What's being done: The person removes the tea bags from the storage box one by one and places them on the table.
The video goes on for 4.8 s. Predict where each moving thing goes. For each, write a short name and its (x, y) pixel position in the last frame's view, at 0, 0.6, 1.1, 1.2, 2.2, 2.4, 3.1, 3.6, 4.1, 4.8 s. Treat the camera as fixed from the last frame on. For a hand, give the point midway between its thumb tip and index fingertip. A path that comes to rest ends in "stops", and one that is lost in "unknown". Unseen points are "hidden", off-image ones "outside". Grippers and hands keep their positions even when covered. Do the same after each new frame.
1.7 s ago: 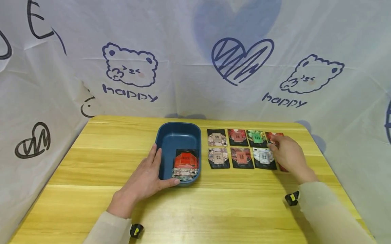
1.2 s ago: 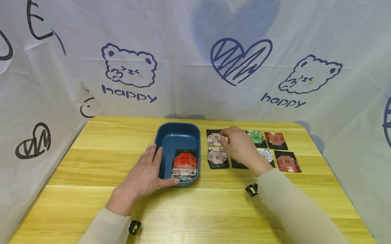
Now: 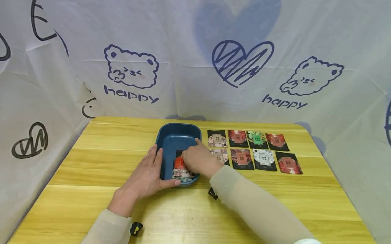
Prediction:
bright red and black tea bag: (180, 161) (175, 169) (174, 167) (174, 166) (204, 147) (213, 149) (223, 175) (221, 182) stops
right hand: (186, 160) (176, 162) (175, 160) (174, 156) (203, 135) (212, 138) (221, 162) (219, 169) stops

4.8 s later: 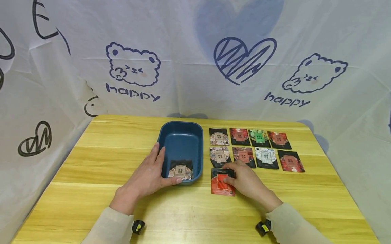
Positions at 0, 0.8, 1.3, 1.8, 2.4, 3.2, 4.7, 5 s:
beige and black tea bag: (181, 170) (181, 170) (181, 170) (181, 170) (177, 171) (176, 171) (190, 155) (202, 150)
right hand: (220, 171) (223, 164) (208, 151) (183, 151) (177, 161) (178, 165) (190, 142) (202, 138)

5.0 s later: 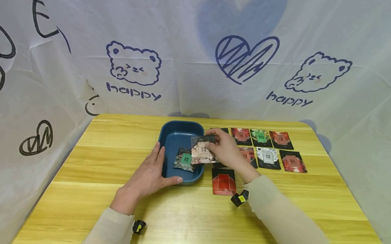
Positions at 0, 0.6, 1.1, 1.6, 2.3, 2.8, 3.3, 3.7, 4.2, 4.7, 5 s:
beige and black tea bag: (203, 150) (237, 159) (250, 175) (252, 181) (251, 182) (251, 182) (250, 183) (252, 179) stops
right hand: (203, 138) (236, 147) (247, 163) (247, 168) (247, 170) (247, 170) (247, 167) (228, 156) (194, 146) (182, 154) (181, 157)

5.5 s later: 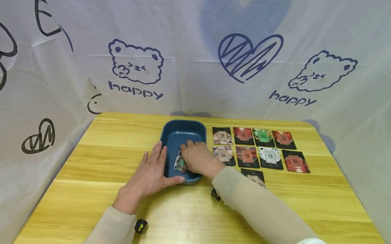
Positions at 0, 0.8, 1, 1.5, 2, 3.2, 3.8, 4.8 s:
green and black tea bag: (181, 162) (180, 157) (181, 156) (193, 150) (223, 151) (279, 184) (279, 184) hidden
right hand: (181, 158) (179, 147) (180, 145) (190, 140) (220, 140) (269, 172) (269, 172) unknown

